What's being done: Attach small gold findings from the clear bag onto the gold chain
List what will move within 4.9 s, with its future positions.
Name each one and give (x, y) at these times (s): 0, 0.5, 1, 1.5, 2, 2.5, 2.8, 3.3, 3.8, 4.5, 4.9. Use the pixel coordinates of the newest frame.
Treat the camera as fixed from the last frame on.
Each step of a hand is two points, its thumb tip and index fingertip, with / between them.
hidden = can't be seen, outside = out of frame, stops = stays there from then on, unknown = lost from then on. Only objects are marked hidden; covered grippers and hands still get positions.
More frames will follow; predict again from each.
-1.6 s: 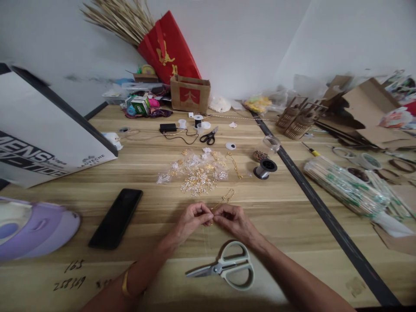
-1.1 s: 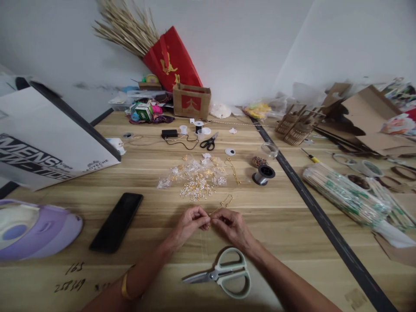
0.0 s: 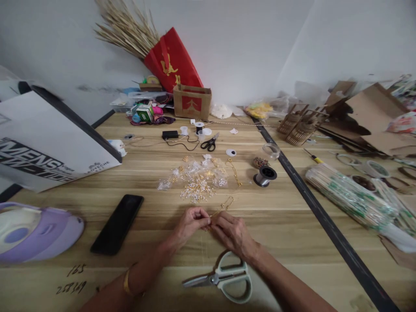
left hand: (214, 222)/(209, 222) (213, 224)/(207, 224) (214, 223)/(209, 225) (214, 223)/(209, 224) (213, 222)/(211, 227) (211, 218)/(208, 220) (209, 213)/(205, 216) (209, 212)/(203, 215) (211, 217)/(205, 213) (212, 221)/(209, 225) (213, 223)/(208, 224)

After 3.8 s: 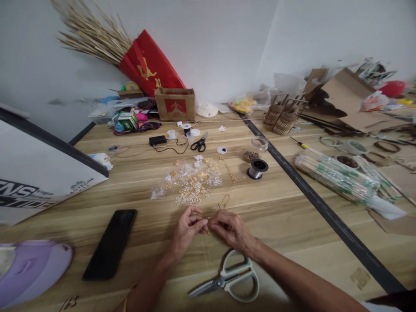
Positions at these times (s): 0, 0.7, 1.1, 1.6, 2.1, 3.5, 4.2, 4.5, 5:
left hand: (209, 220)/(202, 217) (210, 224)/(208, 228) (211, 225)/(207, 227) (213, 228)/(208, 229) (213, 233)/(206, 229) (210, 230)/(205, 227) (204, 229)/(208, 235) (210, 229)/(208, 233) (213, 231)/(209, 235)
right hand: (212, 225)/(211, 231) (216, 230)/(212, 231) (215, 233)/(208, 232) (213, 233)/(206, 230) (213, 232)/(209, 234) (212, 229)/(209, 232) (212, 233)/(208, 236) (212, 228)/(209, 231) (212, 229)/(211, 232)

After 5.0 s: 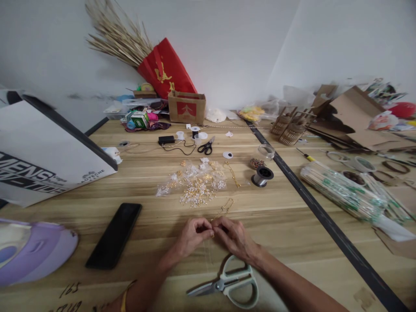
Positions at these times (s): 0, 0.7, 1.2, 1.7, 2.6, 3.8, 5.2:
right hand: (216, 229)/(214, 232) (218, 232)/(208, 227) (219, 233)/(207, 225) (218, 233)/(207, 226) (218, 234)/(210, 229) (216, 227)/(214, 230) (215, 227)/(214, 230)

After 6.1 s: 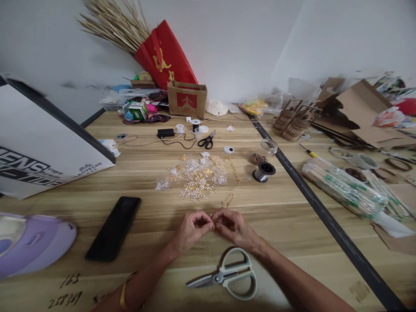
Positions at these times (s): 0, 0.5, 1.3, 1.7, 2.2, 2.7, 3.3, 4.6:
left hand: (213, 225)/(211, 228) (213, 226)/(211, 229) (215, 226)/(214, 229) (213, 226)/(212, 226) (215, 226)/(217, 230) (214, 225)/(215, 231) (216, 225)/(212, 228) (213, 216)/(209, 220)
right hand: (215, 225)/(213, 224) (216, 227)/(215, 226) (216, 224)/(218, 228) (216, 223)/(218, 228) (216, 223)/(218, 228) (215, 224)/(217, 227) (216, 225)/(218, 230) (218, 226)/(221, 231)

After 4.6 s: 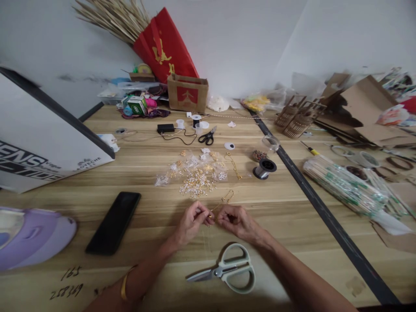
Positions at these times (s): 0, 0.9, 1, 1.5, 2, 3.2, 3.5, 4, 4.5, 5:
left hand: (212, 212)/(209, 215) (211, 218)/(215, 219) (210, 218)/(215, 220) (209, 219)/(211, 224) (207, 218)/(209, 224) (215, 221)/(211, 220) (214, 222)/(214, 220) (215, 223)/(212, 225) (217, 228)/(213, 229) (214, 228)/(215, 226)
right hand: (218, 222)/(221, 227) (218, 218)/(218, 223) (218, 217)/(217, 223) (218, 219)/(217, 225) (217, 222)/(216, 230) (219, 210)/(221, 217) (219, 211)/(221, 218) (219, 216)/(218, 221) (217, 216)/(218, 224) (223, 213)/(222, 219)

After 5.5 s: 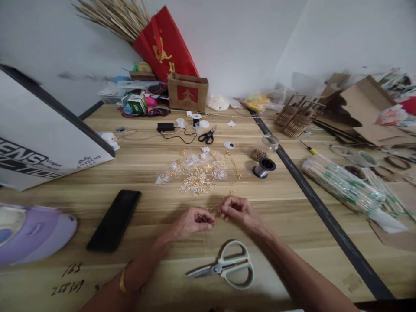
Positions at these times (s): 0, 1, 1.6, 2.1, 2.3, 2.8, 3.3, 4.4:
thin gold chain: (214, 212) (214, 211) (205, 212) (189, 215) stops
large pale-handled scissors: (224, 267) (224, 267) (224, 267) (224, 267) (223, 268) (236, 244) (224, 215) (219, 218)
left hand: (214, 229)/(216, 224) (209, 211)/(207, 215) (193, 202)/(193, 204) (198, 206)/(194, 210) (197, 199)/(196, 205) (200, 201)/(200, 200) (195, 200)/(194, 198) (202, 207)/(201, 208)
right hand: (224, 208)/(225, 214) (226, 202)/(227, 209) (234, 192)/(235, 198) (239, 218)/(232, 216) (233, 277)/(214, 259) (247, 260)/(230, 246) (226, 228)/(217, 213) (215, 234)/(212, 215)

